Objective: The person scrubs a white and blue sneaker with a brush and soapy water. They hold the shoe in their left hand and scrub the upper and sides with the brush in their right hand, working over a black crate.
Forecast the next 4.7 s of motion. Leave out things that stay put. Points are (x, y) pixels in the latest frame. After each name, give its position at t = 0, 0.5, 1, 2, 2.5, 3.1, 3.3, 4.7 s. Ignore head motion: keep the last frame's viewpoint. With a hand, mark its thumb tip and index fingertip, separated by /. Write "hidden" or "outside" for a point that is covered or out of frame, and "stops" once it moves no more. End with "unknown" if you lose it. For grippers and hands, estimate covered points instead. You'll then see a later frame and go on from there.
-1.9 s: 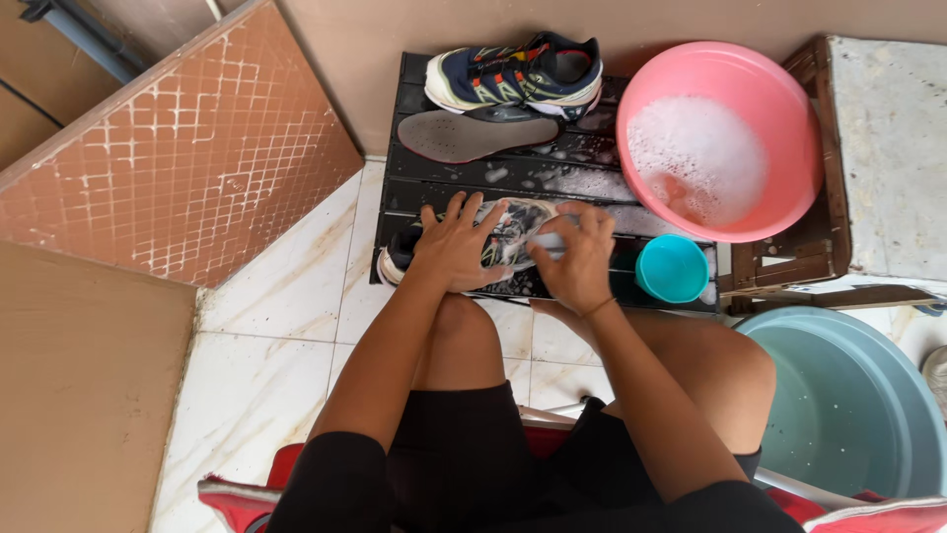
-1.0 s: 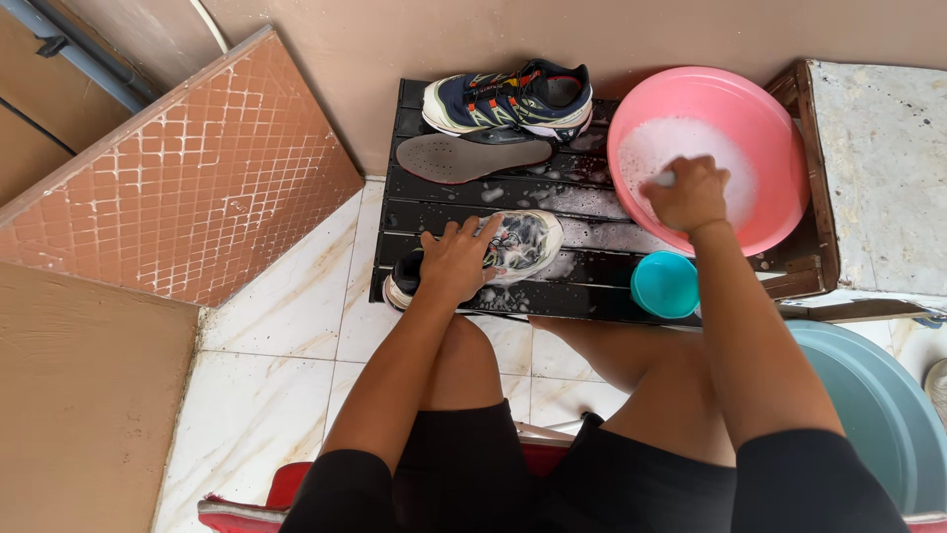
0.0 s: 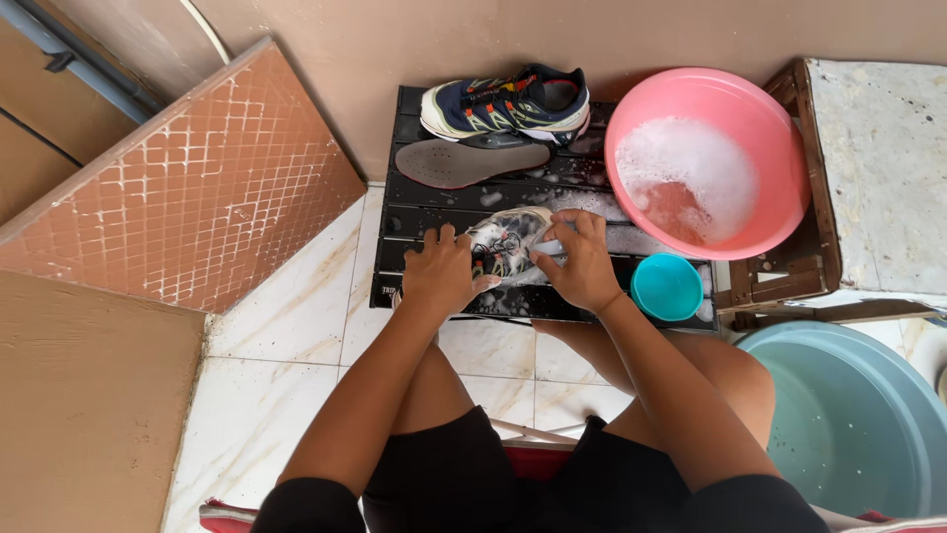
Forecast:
small pale blue scrub brush: (549, 247) (543, 242) (513, 268) (531, 252) (534, 243) (541, 248) (540, 252) (551, 231)
left hand: (491, 279)/(461, 243) (484, 266)/(464, 255) (476, 257)/(470, 247) (477, 256)/(476, 241) (475, 256)/(475, 228) (479, 259)/(480, 228) (478, 259)/(480, 228) (485, 287)/(477, 230)
right hand: (535, 257)/(550, 245) (532, 247)/(547, 239) (498, 280)/(507, 272) (518, 263)/(524, 238) (526, 247)/(529, 231) (514, 259)/(515, 248) (522, 256)/(520, 241) (535, 230)/(533, 218)

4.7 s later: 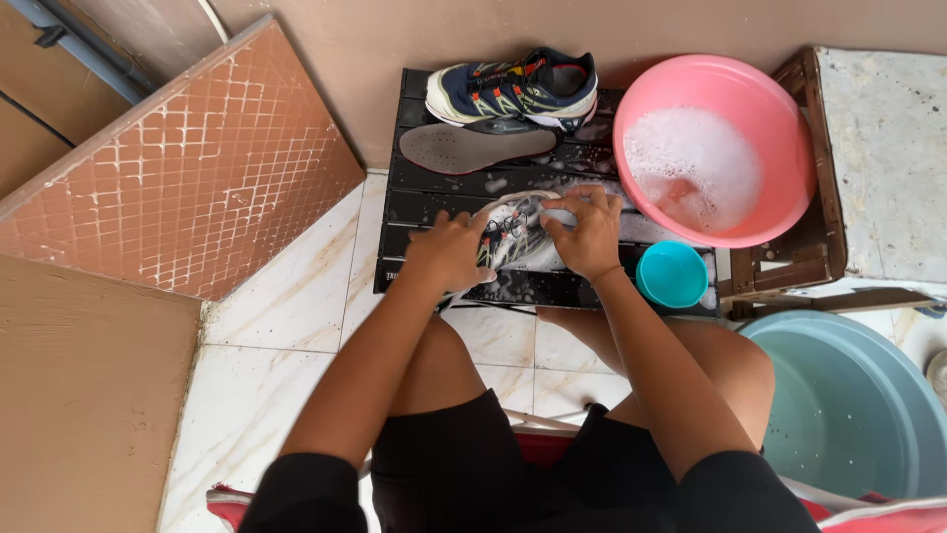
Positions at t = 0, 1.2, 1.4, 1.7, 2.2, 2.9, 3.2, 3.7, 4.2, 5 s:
small pale blue scrub brush: (561, 216) (515, 247) (550, 225) (558, 223) (515, 242) (498, 255) (504, 249) (531, 231) (501, 261) (497, 260)
left hand: (493, 272)/(485, 214) (490, 269)/(477, 207) (486, 265)/(478, 208) (493, 260)/(471, 200) (487, 253)/(476, 198) (482, 264)/(478, 195) (486, 269)/(480, 194) (486, 259)/(479, 191) (482, 263)/(479, 194) (485, 284)/(483, 200)
right hand: (544, 215)/(543, 203) (496, 249)/(498, 231) (533, 225)/(538, 208) (542, 216)/(544, 202) (502, 258)/(518, 217) (481, 269)/(495, 222) (489, 268)/(506, 218) (514, 246)/(535, 204) (488, 287)/(499, 222) (494, 291)/(483, 228)

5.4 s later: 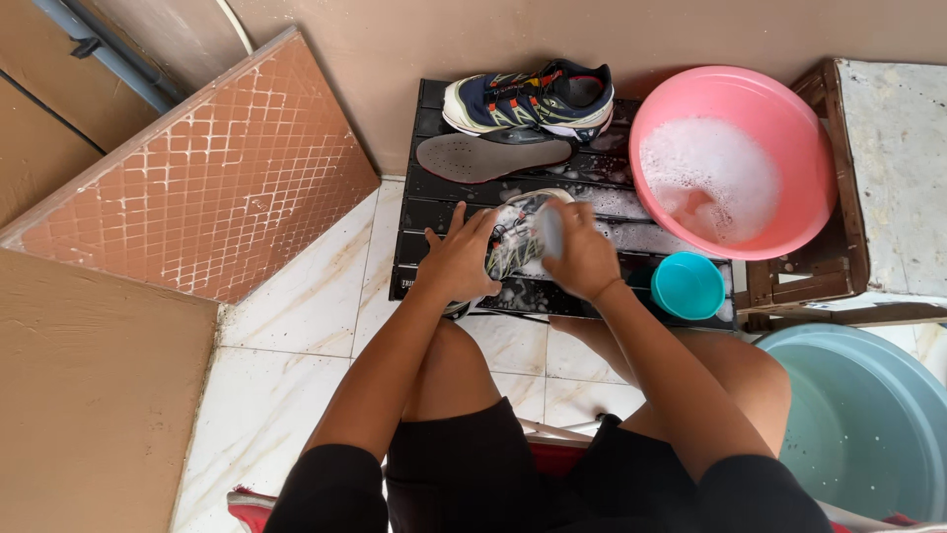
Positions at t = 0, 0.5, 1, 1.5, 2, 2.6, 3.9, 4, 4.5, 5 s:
small pale blue scrub brush: (549, 231) (527, 252) (518, 266) (510, 274) (512, 263) (515, 271) (536, 245) (518, 265) (512, 265) (527, 245)
right hand: (550, 263)/(549, 206) (525, 277)/(527, 223) (520, 295)/(502, 235) (511, 304)/(497, 247) (519, 295)/(505, 239) (511, 303)/(501, 242) (519, 265)/(531, 219) (503, 283)/(510, 234) (496, 279)/(510, 235) (513, 265)/(522, 225)

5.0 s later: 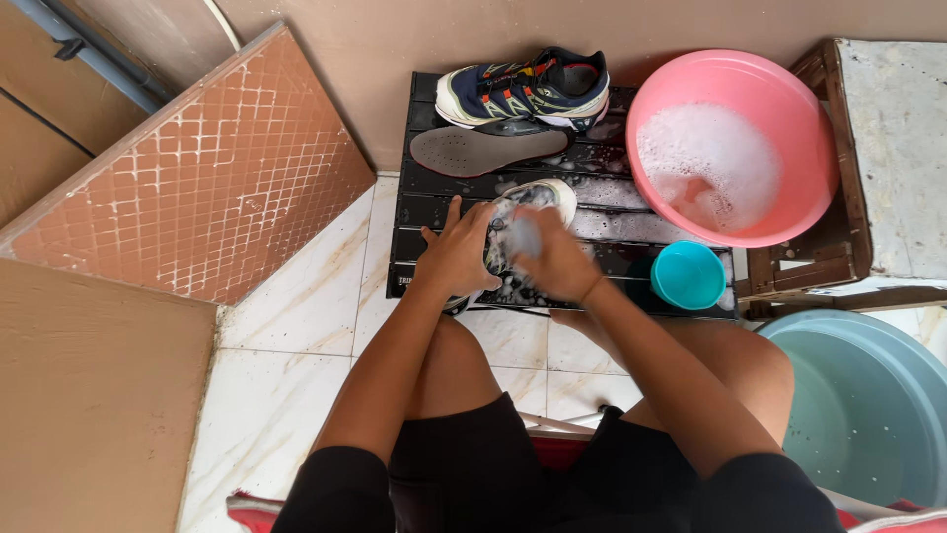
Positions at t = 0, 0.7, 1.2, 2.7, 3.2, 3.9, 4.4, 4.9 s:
small pale blue scrub brush: (524, 238) (558, 218) (538, 241) (556, 239) (511, 269) (550, 234) (553, 231) (530, 248)
left hand: (498, 283)/(495, 206) (497, 284)/(496, 207) (509, 273)/(488, 229) (491, 254)/(490, 226) (491, 256)/(496, 199) (499, 247)/(491, 198) (499, 245)/(494, 206) (499, 247)/(496, 209)
right hand: (509, 259)/(517, 218) (555, 239)/(550, 193) (531, 262)/(525, 216) (546, 263)/(555, 202) (501, 296)/(504, 239) (537, 258)/(550, 206) (541, 257)/(556, 210) (525, 272)/(535, 216)

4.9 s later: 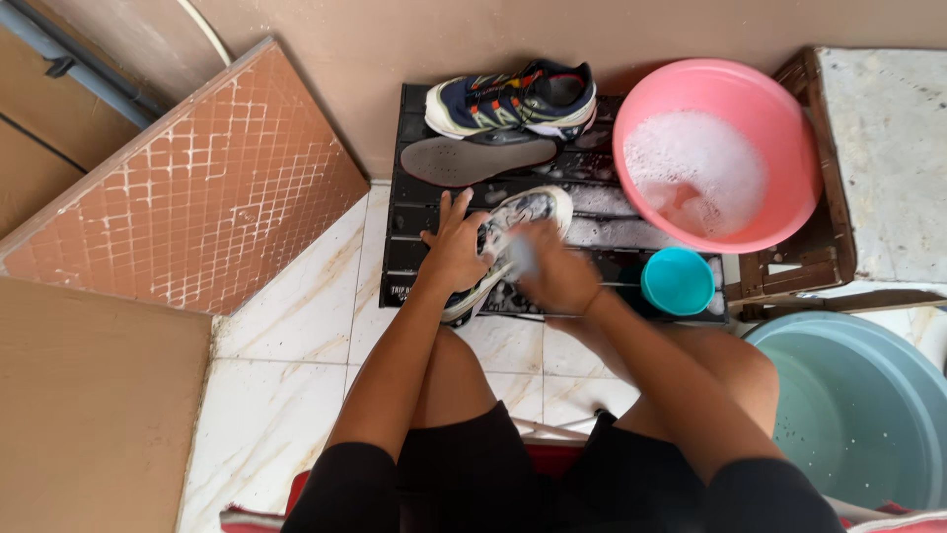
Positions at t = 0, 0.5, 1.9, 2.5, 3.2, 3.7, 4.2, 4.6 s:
small pale blue scrub brush: (521, 256) (510, 258) (503, 249) (510, 253) (523, 240) (549, 224) (542, 224) (536, 230)
right hand: (516, 280)/(525, 225) (504, 285)/(495, 233) (498, 276)/(493, 223) (505, 274)/(497, 224) (520, 262)/(527, 213) (543, 248)/(545, 199) (538, 247)/(542, 203) (521, 263)/(529, 216)

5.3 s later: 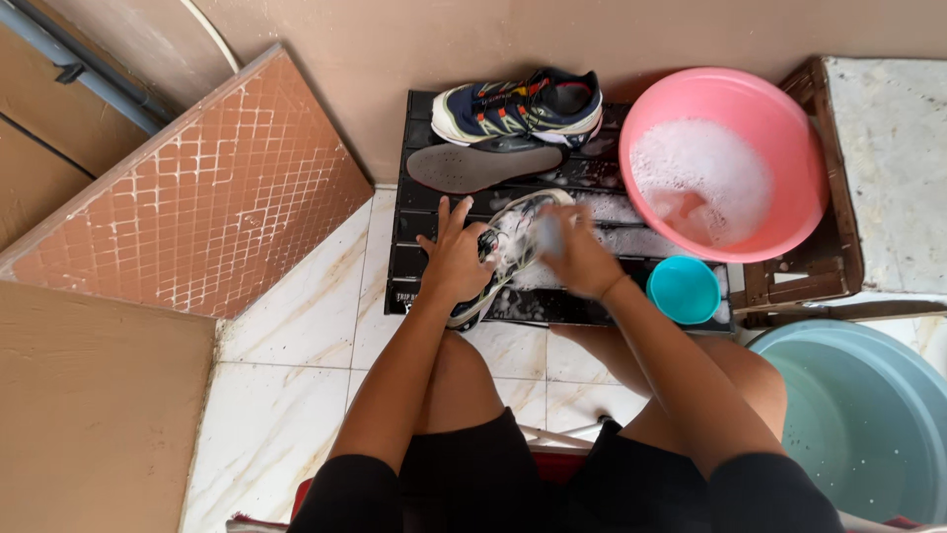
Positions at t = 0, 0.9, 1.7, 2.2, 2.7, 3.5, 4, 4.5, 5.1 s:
soapy white and blue sneaker: (497, 255) (500, 254) (501, 254) (507, 252) (534, 252) (539, 269) (535, 260) (537, 262) (527, 260)
small pale blue scrub brush: (549, 235) (534, 250) (549, 236) (684, 165) (641, 188) (560, 259) (559, 263) (591, 243) (559, 266)
left hand: (492, 261)/(486, 230) (492, 258)/(487, 228) (491, 256)/(484, 225) (476, 303)/(496, 232) (514, 300)/(504, 235) (533, 310)/(502, 268) (524, 292)/(500, 246) (521, 315)/(508, 252) (504, 307)/(496, 240)
right hand: (539, 258)/(547, 214) (522, 273)/(539, 229) (539, 255)/(547, 208) (666, 190)/(696, 135) (639, 213)/(642, 158) (544, 270)/(553, 257) (539, 266)/(556, 268) (564, 250)/(583, 246) (532, 272)/(547, 275)

